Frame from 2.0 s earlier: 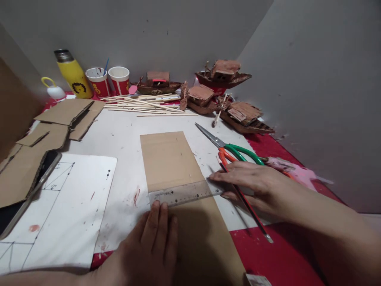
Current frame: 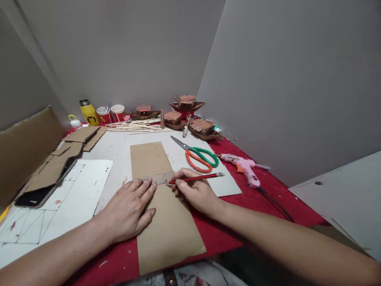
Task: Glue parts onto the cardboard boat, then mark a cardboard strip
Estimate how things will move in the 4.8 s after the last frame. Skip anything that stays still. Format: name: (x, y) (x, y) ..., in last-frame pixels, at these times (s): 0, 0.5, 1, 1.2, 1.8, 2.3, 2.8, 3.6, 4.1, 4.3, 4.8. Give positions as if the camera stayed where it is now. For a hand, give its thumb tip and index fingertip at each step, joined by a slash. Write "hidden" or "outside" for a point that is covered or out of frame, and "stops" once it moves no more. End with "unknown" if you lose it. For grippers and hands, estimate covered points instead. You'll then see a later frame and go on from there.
long cardboard strip: (160, 188) (160, 188) (160, 188) (160, 188) (160, 188) (160, 188) (160, 188) (160, 188) (160, 188) (156, 188) (143, 170)
clear plastic ruler: (153, 180) (153, 180) (152, 180) (153, 179) (153, 179) (153, 180) (153, 180) (163, 179) (161, 159) (162, 155) (190, 121)
red pencil: (195, 179) (196, 178) (194, 179) (194, 178) (195, 179) (194, 179) (193, 177) (187, 184) (181, 173) (183, 169) (219, 156)
left hand: (153, 209)/(157, 186) (154, 209)/(157, 186) (154, 210)/(157, 187) (154, 210)/(157, 187) (154, 209)/(157, 187) (153, 209)/(157, 187) (154, 209)/(157, 186) (145, 194)/(147, 172) (130, 159)/(127, 161) (136, 158)/(135, 157) (107, 134)/(106, 133)
right hand: (174, 181)/(174, 182) (176, 180)/(178, 183) (176, 181)/(177, 185) (176, 181)/(178, 185) (177, 181)/(178, 186) (176, 181)/(176, 185) (174, 179)/(177, 183) (186, 181)/(172, 170) (175, 176)/(170, 158) (176, 172)/(172, 154) (203, 145)/(198, 132)

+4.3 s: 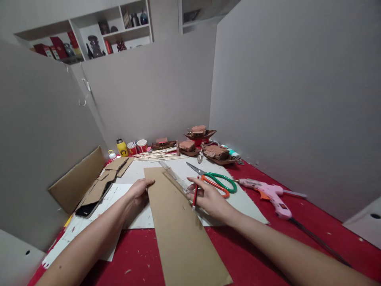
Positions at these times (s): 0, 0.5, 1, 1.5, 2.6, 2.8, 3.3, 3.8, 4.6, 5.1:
long cardboard strip: (174, 209) (158, 188) (147, 189) (151, 194) (176, 197) (176, 199) (177, 203) (178, 201) (171, 197) (169, 197)
clear plastic ruler: (177, 179) (194, 151) (186, 154) hidden hidden hidden hidden (197, 159) (198, 146) (192, 151)
red pencil: (196, 192) (222, 180) (219, 184) hidden (207, 186) (208, 189) (208, 192) (227, 178) (239, 185) (234, 189)
left hand: (156, 181)/(155, 180) (136, 164)/(136, 162) (123, 161)/(125, 156) (121, 153)/(129, 154) (144, 166)/(149, 165) (145, 166)/(150, 164) (148, 163)/(149, 164) (142, 165)/(141, 162) (125, 183)/(126, 180) (125, 194)/(126, 189)
right hand: (188, 194)/(185, 178) (202, 170)/(204, 159) (199, 172)/(199, 162) unknown

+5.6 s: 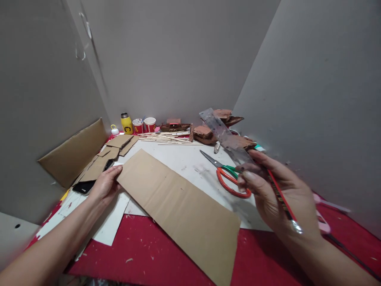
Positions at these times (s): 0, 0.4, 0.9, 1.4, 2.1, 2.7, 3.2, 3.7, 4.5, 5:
long cardboard strip: (175, 205) (180, 202) (194, 220) (202, 222) (202, 222) (195, 218) (199, 206) (196, 202) stops
clear plastic ruler: (225, 139) (211, 144) (181, 188) (181, 195) (181, 195) (181, 195) (181, 195) (181, 187) (177, 180) (174, 181)
red pencil: (282, 198) (271, 200) (227, 209) (244, 190) (252, 229) (261, 276) (283, 243) (231, 211) (221, 199) (219, 197)
green and orange scissors: (224, 170) (224, 170) (224, 170) (224, 170) (218, 164) (215, 159) stops
left hand: (123, 169)/(124, 168) (126, 171)/(127, 168) (140, 183)/(140, 182) (147, 189)/(150, 178) (144, 191)/(149, 177) (146, 192)/(147, 176) (145, 203)/(151, 188) (163, 223)/(171, 194) (164, 226)/(164, 193) (166, 229)/(165, 194)
right hand: (244, 170)/(250, 151) (235, 175)/(235, 156) (205, 200)/(194, 179) (234, 183)/(228, 170) unknown

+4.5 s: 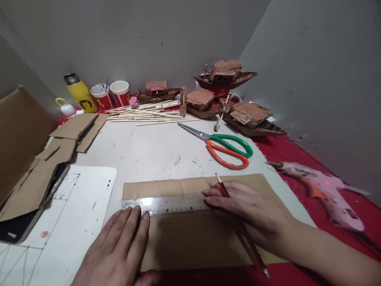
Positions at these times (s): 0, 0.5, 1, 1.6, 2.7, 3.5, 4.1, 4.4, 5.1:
red pencil: (240, 224) (235, 219) (238, 224) (252, 233) (237, 218) (239, 219) (247, 221) (265, 219) (240, 220)
right hand: (224, 207)/(207, 204) (226, 209)/(206, 205) (225, 209)/(206, 205) (225, 209)/(211, 204) (225, 209)/(208, 204) (227, 208)/(210, 203) (227, 208)/(213, 198) (234, 205)/(224, 193) (228, 209)/(209, 203)

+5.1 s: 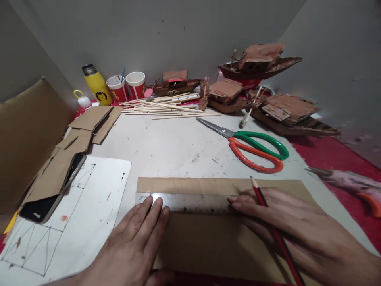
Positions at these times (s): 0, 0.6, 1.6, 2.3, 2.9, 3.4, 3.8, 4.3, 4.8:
red pencil: (275, 230) (274, 230) (273, 229) (270, 227) (273, 235) (280, 241) (280, 241) (281, 241) (285, 241)
left hand: (166, 265)/(167, 212) (167, 264)/(168, 211) (169, 266)/(169, 211) (168, 267)/(168, 212) (168, 264)/(167, 211) (173, 268)/(174, 210) (171, 269)/(169, 216) (171, 268)/(170, 216) (171, 268)/(175, 216)

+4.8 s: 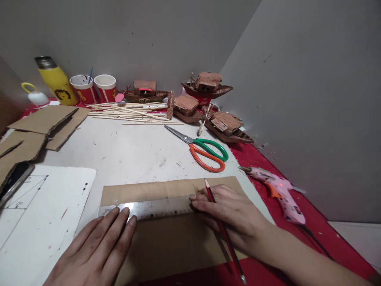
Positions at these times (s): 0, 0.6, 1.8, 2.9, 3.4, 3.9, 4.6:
clear plastic ruler: (149, 209) (150, 211) (150, 208) (152, 211) (149, 209) (143, 213) (140, 219)
red pencil: (224, 229) (219, 223) (223, 228) (223, 237) (224, 240) (261, 248) (127, 184)
left hand: (136, 283)/(140, 224) (134, 283)/(135, 224) (135, 282)/(136, 223) (133, 284)/(136, 222) (132, 279)/(140, 224) (128, 283)/(138, 227) outside/(139, 223)
right hand: (209, 212)/(192, 206) (208, 214)/(192, 209) (209, 211)/(192, 205) (206, 220)/(189, 211) (208, 222)/(186, 211) (173, 218)/(152, 212) (99, 197)/(108, 204)

